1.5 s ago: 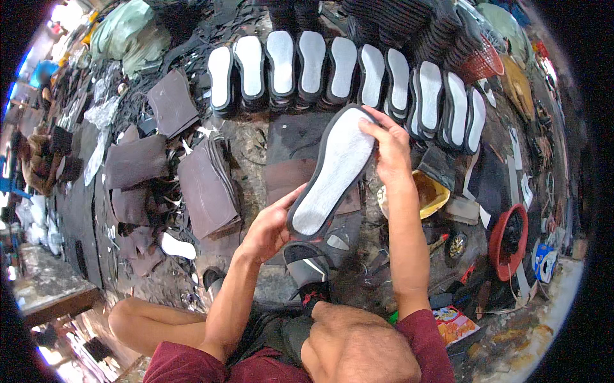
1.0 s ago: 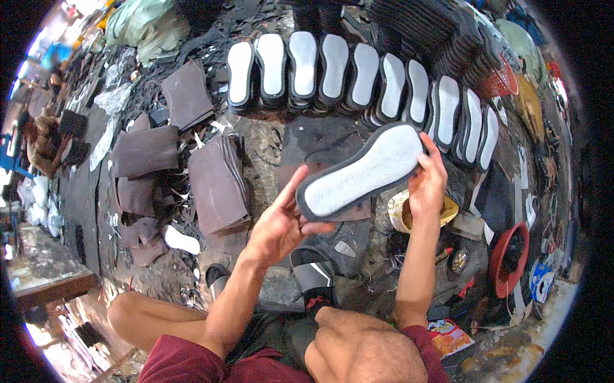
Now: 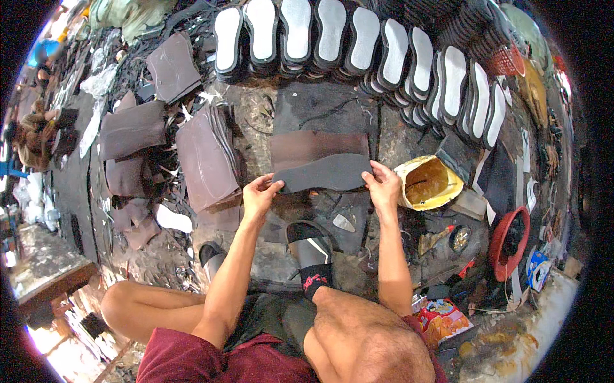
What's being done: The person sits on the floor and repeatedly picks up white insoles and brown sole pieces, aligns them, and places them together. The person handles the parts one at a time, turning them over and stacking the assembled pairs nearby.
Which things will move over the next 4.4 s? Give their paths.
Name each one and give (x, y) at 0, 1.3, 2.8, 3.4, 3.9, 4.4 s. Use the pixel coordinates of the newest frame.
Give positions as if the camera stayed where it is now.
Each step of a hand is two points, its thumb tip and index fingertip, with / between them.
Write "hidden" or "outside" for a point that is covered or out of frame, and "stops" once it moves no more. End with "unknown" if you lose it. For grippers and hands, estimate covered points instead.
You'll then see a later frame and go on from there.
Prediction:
black sole with white insole: (321, 174) hidden (300, 146) stops
brown rectangular sheet: (317, 150) (353, 150) (308, 167) stops
black sole with white insole: (454, 83) (454, 83) (452, 77) (313, 124) (332, 184) (309, 173)
left hand: (283, 182)/(275, 173) (302, 156)/(322, 162) (320, 198)/(316, 180) (305, 131)/(302, 116) (316, 182)/(341, 155) (268, 177)/(261, 167)
right hand: (364, 174)/(371, 162) (359, 191)/(376, 164) (443, 85)/(459, 87) (363, 170)/(362, 130) (395, 147)/(411, 98) (348, 167)/(356, 151)

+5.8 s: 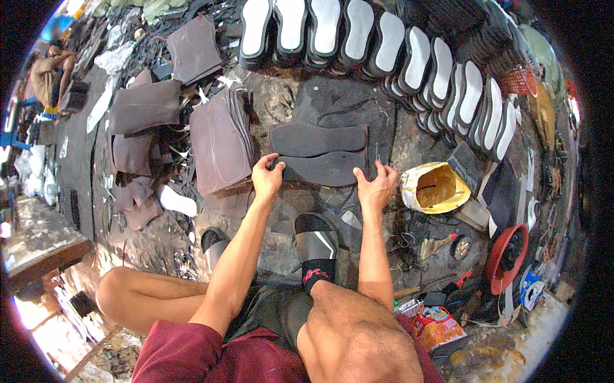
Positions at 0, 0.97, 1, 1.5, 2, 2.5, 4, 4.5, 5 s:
brown rectangular sheet: (319, 155) (213, 245) (214, 244) (248, 238) (279, 186) (296, 207) (148, 104) stops
black sole with white insole: (321, 169) (281, 202) (282, 203) (292, 193) (302, 183) hidden hidden hidden hidden
brown rectangular sheet: (220, 144) (220, 144) (220, 144) (220, 144) (220, 144) (220, 144) (209, 151) (328, 163) (335, 162)
left hand: (283, 167)/(276, 156) (255, 131)/(263, 164) (258, 134)/(267, 165) (272, 144)/(289, 146) (230, 200)/(228, 108) (257, 193)/(275, 170) (221, 128)/(222, 117) (336, 219)/(348, 204) (298, 160)/(279, 136)
right hand: (358, 170)/(378, 162) (295, 268)/(304, 269) (297, 263)/(307, 264) (313, 200)/(335, 187) (308, 213)/(316, 179) (305, 178)/(303, 164) (290, 182)/(295, 166) (374, 171)/(384, 157) (456, 107)/(477, 100)

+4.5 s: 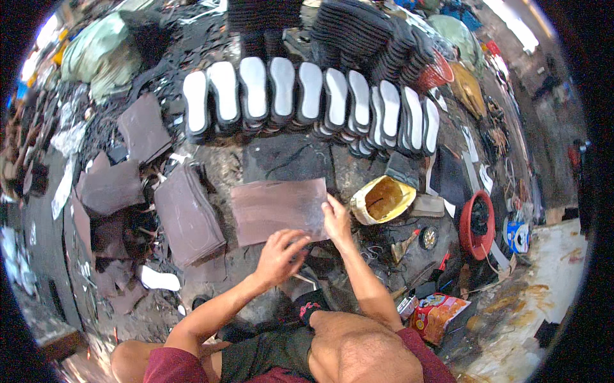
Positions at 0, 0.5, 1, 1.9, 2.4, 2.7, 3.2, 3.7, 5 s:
brown rectangular sheet: (279, 211) (285, 208) (269, 197) (269, 197) (269, 197) (269, 197) (284, 210) (285, 206) (278, 203)
black sole with white insole: (390, 109) (390, 109) (388, 105) (309, 211) (312, 208) (318, 206) (335, 151) (318, 172) (288, 226)
left hand: (302, 256)/(307, 239) (253, 217)/(231, 200) (278, 221)/(267, 206) (301, 221)/(297, 190) (311, 233)/(295, 188) (297, 226)/(293, 199) (276, 232)/(278, 214) (268, 208)/(267, 193) (275, 239)/(280, 226)
right hand: (321, 205)/(325, 190) (376, 124)/(393, 109) (373, 111)/(400, 101) (340, 175)/(331, 148) (346, 180)/(350, 153) (359, 175)/(353, 161) (386, 179)/(391, 161) (363, 181)/(372, 164) (315, 223)/(321, 210)

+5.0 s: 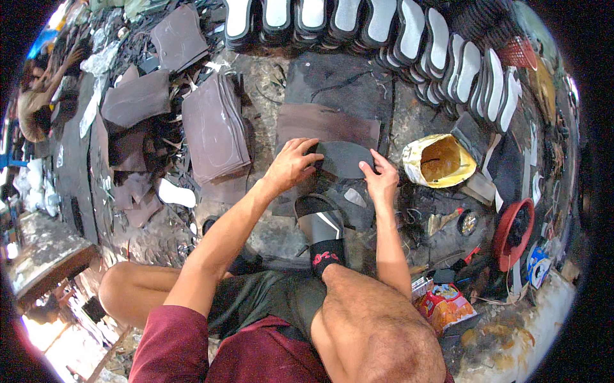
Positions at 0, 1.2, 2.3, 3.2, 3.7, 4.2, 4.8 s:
brown rectangular sheet: (326, 130) (328, 123) (333, 141) (333, 141) (333, 141) (333, 141) (322, 125)
black sole with white insole: (331, 159) hidden (320, 119) (320, 119) (320, 119) (320, 119) (312, 111)
black sole with white insole: (468, 72) (468, 72) (419, 39) (350, 112) (331, 151) (329, 151) (324, 150)
left hand: (313, 170)/(323, 156) (312, 135)/(322, 127) (339, 140)/(328, 116) (275, 134)/(279, 101) (288, 159)/(281, 149) (288, 156)/(281, 147) (269, 144)/(276, 140)
right hand: (362, 164)/(373, 151) (365, 170)/(371, 142) (405, 78)/(452, 58) (417, 106)/(421, 78) (370, 142)/(376, 129) (368, 143)/(373, 133) (352, 143)/(362, 134)

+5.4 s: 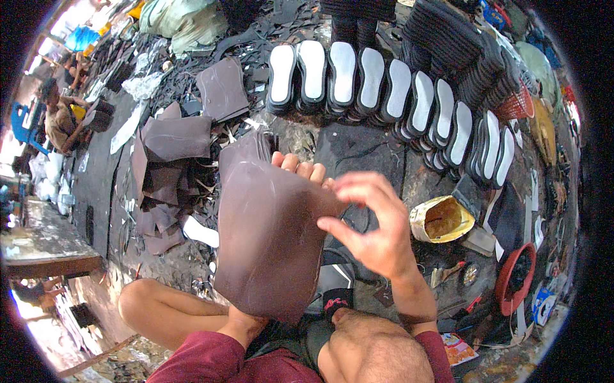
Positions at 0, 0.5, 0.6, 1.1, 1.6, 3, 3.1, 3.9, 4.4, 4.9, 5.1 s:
brown rectangular sheet: (272, 239) (274, 251) (273, 253) (279, 235) (302, 242) (167, 141) stops
brown rectangular sheet: (242, 153) (242, 153) (242, 153) (242, 153) (242, 153) (257, 180) (251, 181) (363, 202) (343, 193) stops
black sole with white insole: (490, 144) (490, 144) (490, 144) (490, 144) (490, 144) (490, 144) (490, 144) (490, 144) (489, 132) (384, 164) (376, 167)
left hand: (272, 151)/(281, 173) (271, 177)/(304, 184) (266, 182)/(305, 175) (195, 167)/(235, 128) (272, 248)/(282, 188) (241, 153)/(242, 147) (236, 153)/(234, 148) (331, 230)/(332, 211) (348, 213)/(344, 189) (376, 169)/(360, 140) (346, 158)/(328, 136)
right hand: (326, 226)/(337, 199) (326, 250)/(345, 233) (327, 245)/(347, 214) (310, 255)/(328, 204) (311, 244)/(314, 219) (309, 230)/(311, 210) (306, 230)/(308, 210) (383, 193)/(396, 179) (478, 144)/(506, 137) (404, 206)/(422, 172) (414, 196)/(427, 166)

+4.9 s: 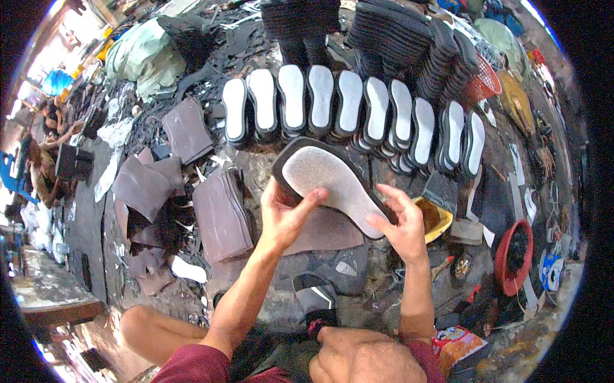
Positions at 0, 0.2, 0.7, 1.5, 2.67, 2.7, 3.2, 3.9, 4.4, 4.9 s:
black sole with white insole: (331, 187) (322, 192) (310, 194) (325, 235) (316, 262) (317, 262) (325, 260) (330, 189) (327, 168) (364, 202)
left hand: (324, 194)/(305, 167) (294, 188)/(274, 169) (277, 207)/(264, 190) (337, 239)/(325, 207) (327, 269)/(313, 213) (327, 269)/(314, 214) (336, 271)/(320, 212) (315, 239)/(300, 205) (290, 187)/(289, 168) (300, 235)/(293, 212)
right hand: (363, 222)/(378, 184) (368, 213)/(379, 178) (360, 225)/(386, 182) (340, 207)/(348, 198) (338, 229)/(345, 218) (340, 227)/(349, 217) (343, 212)/(341, 197) (332, 243)/(351, 199) (351, 204)/(361, 168) (414, 198)/(411, 184)

